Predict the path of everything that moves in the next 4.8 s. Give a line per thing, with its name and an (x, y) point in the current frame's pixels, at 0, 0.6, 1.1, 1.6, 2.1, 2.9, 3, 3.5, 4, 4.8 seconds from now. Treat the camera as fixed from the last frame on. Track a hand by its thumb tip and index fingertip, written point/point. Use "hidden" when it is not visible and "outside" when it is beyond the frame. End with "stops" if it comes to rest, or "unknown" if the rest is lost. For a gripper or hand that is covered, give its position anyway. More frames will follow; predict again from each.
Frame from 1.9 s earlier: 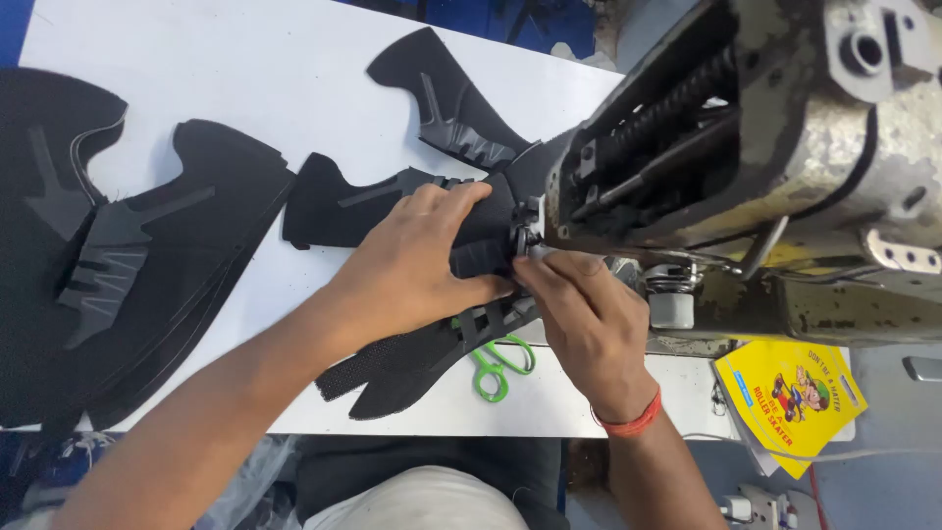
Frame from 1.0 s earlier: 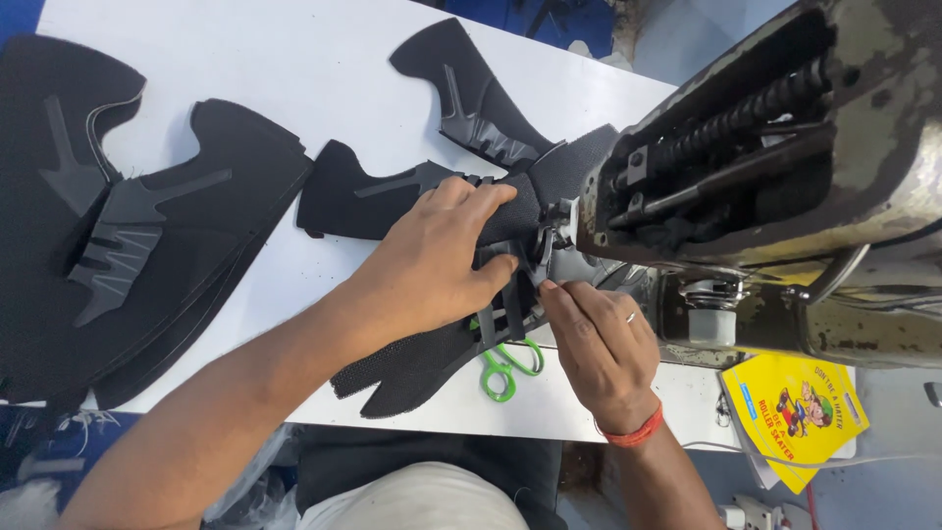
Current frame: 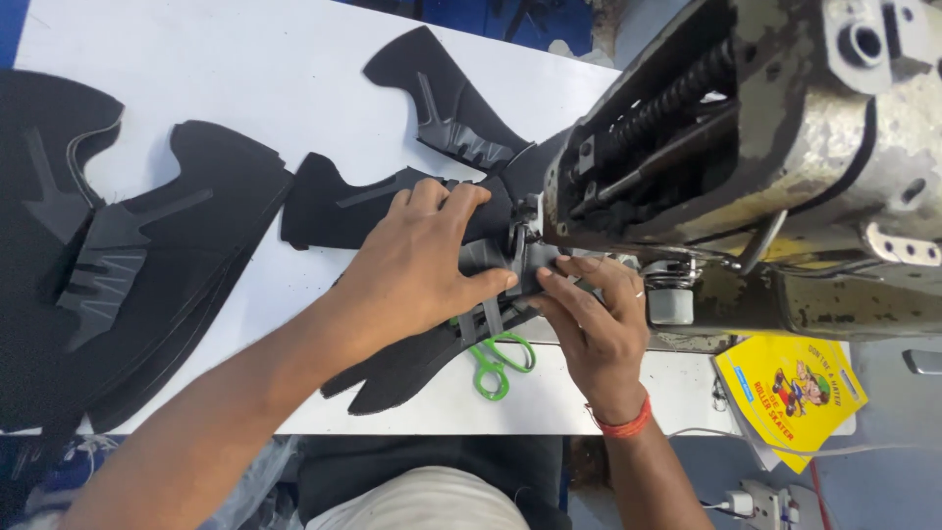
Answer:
black shoe upper with gray overlay: (489, 268) (491, 262) (489, 254) (488, 237) (476, 256) (471, 255) (472, 257) (477, 244) (492, 257) (485, 258)
black shoe upper with gray overlay: (419, 165) (419, 165) (419, 165) (419, 165) (419, 165) (419, 165) (419, 165) (419, 165) (419, 165) (335, 296)
green-handled scissors: (493, 358) (493, 358) (493, 358) (493, 358) hidden hidden hidden hidden (464, 356) (447, 331)
left hand: (504, 286)/(478, 192) (506, 288)/(482, 196) (503, 280)/(475, 174) (501, 271)/(497, 153) (462, 268)/(467, 237) (478, 305)/(482, 286) (479, 301)/(483, 279) (489, 295)/(490, 281) (426, 270)/(392, 180) (368, 264)/(375, 285)
right hand: (530, 302)/(542, 270) (533, 296)/(546, 267) (537, 276)/(543, 248) (538, 269)/(544, 243) (540, 345)/(530, 344) (569, 304)/(526, 254) (562, 297)/(526, 252) (553, 326)/(533, 280) (486, 375)/(495, 342) (421, 397)/(471, 361)

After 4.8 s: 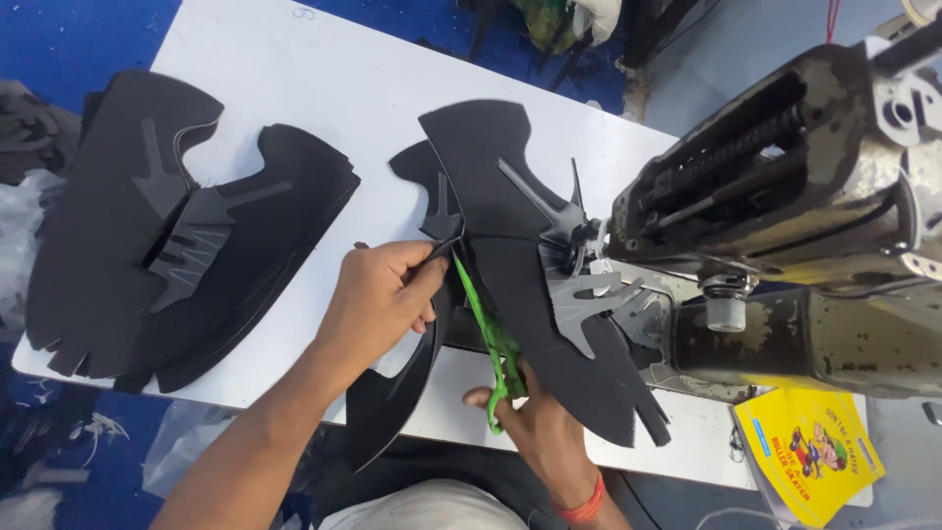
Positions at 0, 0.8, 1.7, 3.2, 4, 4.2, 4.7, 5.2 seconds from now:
black shoe upper with gray overlay: (545, 272) (545, 272) (550, 309) (567, 282) (542, 288) stops
black shoe upper with gray overlay: (419, 287) (466, 47) hidden hidden hidden hidden hidden hidden
green-handled scissors: (493, 342) (565, 358) stops
left hand: (443, 266)/(445, 286) (440, 45)/outside (548, 283)/(530, 222) (561, 205)/(512, 127) (550, 300)/(538, 224) stops
right hand: (464, 400)/(512, 373) (561, 400)/(567, 376) (647, 314)/(597, 272) (614, 333)/(596, 283) (585, 302)/(588, 278) (586, 304)/(592, 285) (587, 309)/(590, 282) (585, 317)/(586, 291)

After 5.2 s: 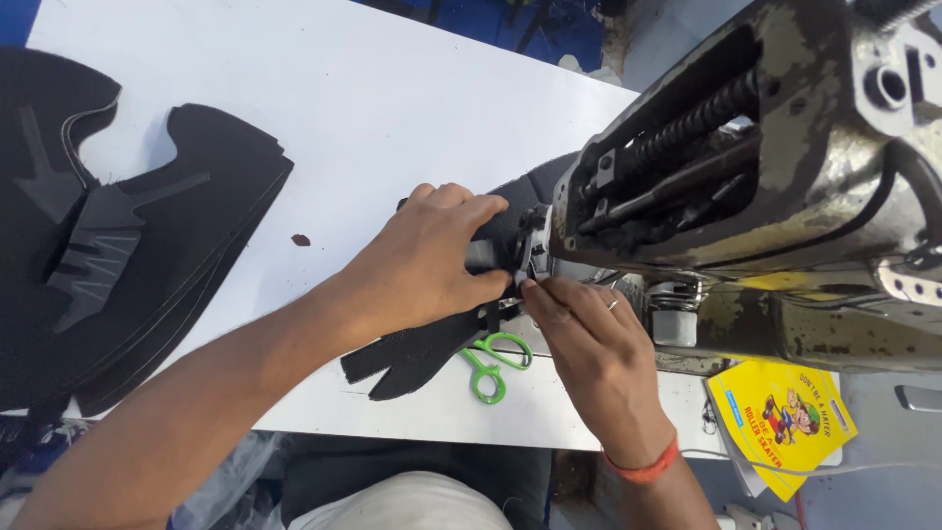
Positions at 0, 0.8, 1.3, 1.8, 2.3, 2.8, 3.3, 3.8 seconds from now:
left hand: (496, 284)/(493, 204) (498, 277)/(496, 212) (510, 281)/(497, 220) (513, 298)/(490, 212) (514, 290)/(492, 206) (508, 277)/(520, 196) (505, 274)/(516, 189) (494, 219)/(485, 165)
right hand: (534, 311)/(531, 283) (526, 293)/(527, 282) (534, 300)/(526, 290) (560, 297)/(554, 266) (560, 296)/(557, 260) (563, 287)/(561, 254) (565, 286)/(563, 252) (526, 340)/(512, 331)

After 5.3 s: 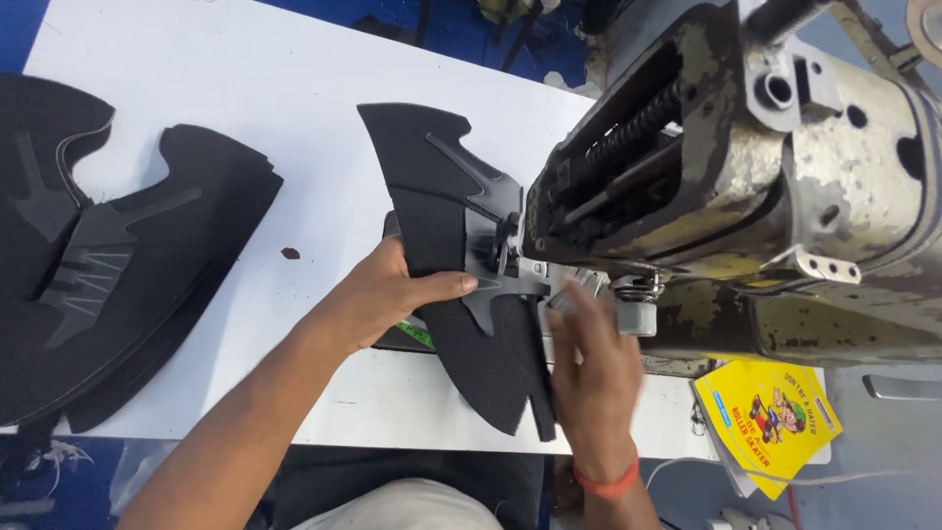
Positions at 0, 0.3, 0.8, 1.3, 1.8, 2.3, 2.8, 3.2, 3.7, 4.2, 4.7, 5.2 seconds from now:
black shoe upper with gray overlay: (471, 265) (474, 282) (465, 296) (475, 262) (491, 285) (494, 284) (480, 295) (485, 287) (463, 285) (466, 286) (469, 284) (465, 292)
left hand: (470, 286)/(461, 260) (466, 270)/(452, 238) (513, 325)/(515, 319) (484, 293)/(474, 275) (489, 257)/(484, 214) (504, 247)/(482, 216) (499, 230)/(535, 171) (490, 315)/(474, 229) (480, 284)/(486, 221) (478, 292)/(489, 225) (480, 287)/(492, 221) (484, 278)/(490, 233)
right hand: (553, 319)/(567, 283) (573, 364)/(592, 311) (649, 284)/(683, 235) (594, 353)/(596, 345) (494, 416)/(494, 390) (454, 417)/(448, 396) (533, 400)/(515, 401) (539, 302)/(535, 272) (506, 293)/(514, 281) (512, 298)/(511, 274) (511, 287)/(519, 280) (513, 309)/(507, 282)

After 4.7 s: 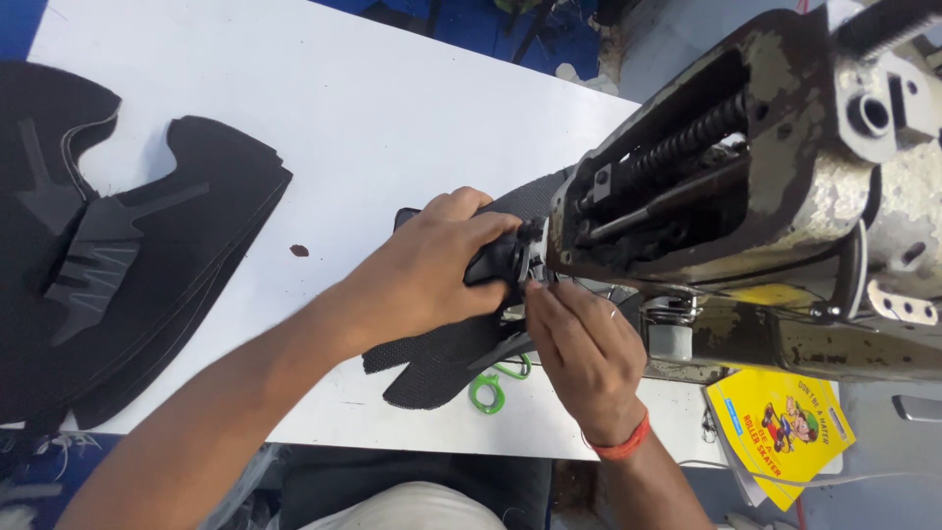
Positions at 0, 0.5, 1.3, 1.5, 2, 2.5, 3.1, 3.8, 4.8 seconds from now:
black shoe upper with gray overlay: (486, 287) (481, 296) (480, 302) (481, 307) (479, 311) (482, 307) (470, 294) (470, 286) (498, 268)
left hand: (497, 290)/(511, 221) (501, 281)/(508, 233) (512, 299)/(515, 233) (514, 296)/(508, 236) (510, 297)/(504, 233) (508, 306)/(501, 231) (492, 289)/(511, 221) (494, 285)/(527, 216) (496, 284)/(492, 268)
right hand: (530, 292)/(541, 286) (532, 315)/(527, 288) (528, 314)/(523, 297) (529, 320)/(520, 297) (558, 312)/(564, 291) (557, 306)/(551, 282) (580, 315)/(549, 275) (570, 318)/(549, 278) (619, 333)/(626, 304)

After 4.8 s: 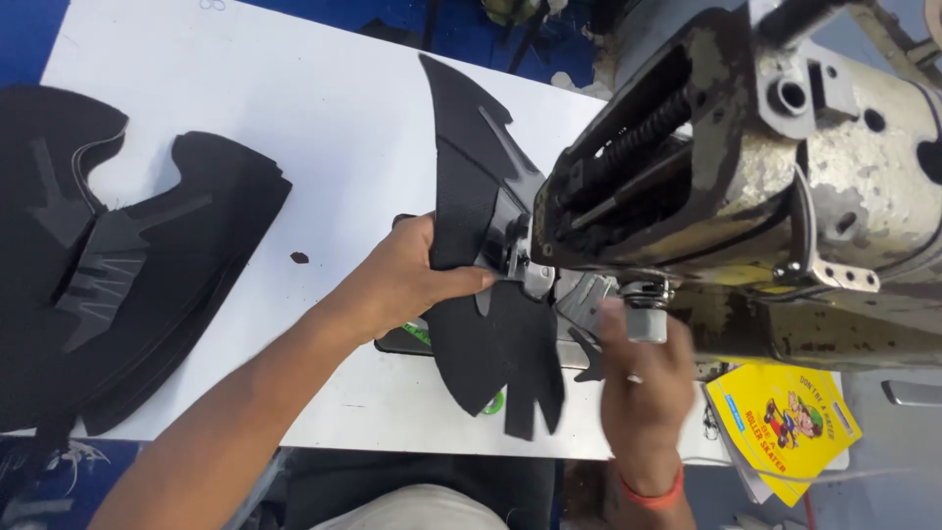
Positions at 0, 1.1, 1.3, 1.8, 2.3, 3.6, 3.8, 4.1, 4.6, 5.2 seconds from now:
black shoe upper with gray overlay: (493, 265) (489, 251) (494, 257) (491, 234) (459, 253) (513, 245) (509, 248) (517, 249) (512, 248) (450, 187)
left hand: (491, 281)/(488, 266) (492, 274)/(489, 258) (493, 270)/(494, 257) (472, 247)/(463, 240) (512, 304)/(507, 305) (493, 243)/(454, 124) (505, 273)/(515, 203) (509, 277)/(519, 204) (498, 270)/(522, 191) (475, 263)/(437, 189)
right hand: (613, 326)/(617, 296) (564, 344)/(563, 309) (598, 335)/(619, 295) (607, 286)/(614, 279) (630, 273)/(639, 264) (547, 358)/(562, 317) (558, 340)/(577, 297) (546, 349)/(571, 309) (550, 338)/(575, 299) (620, 273)/(628, 255)

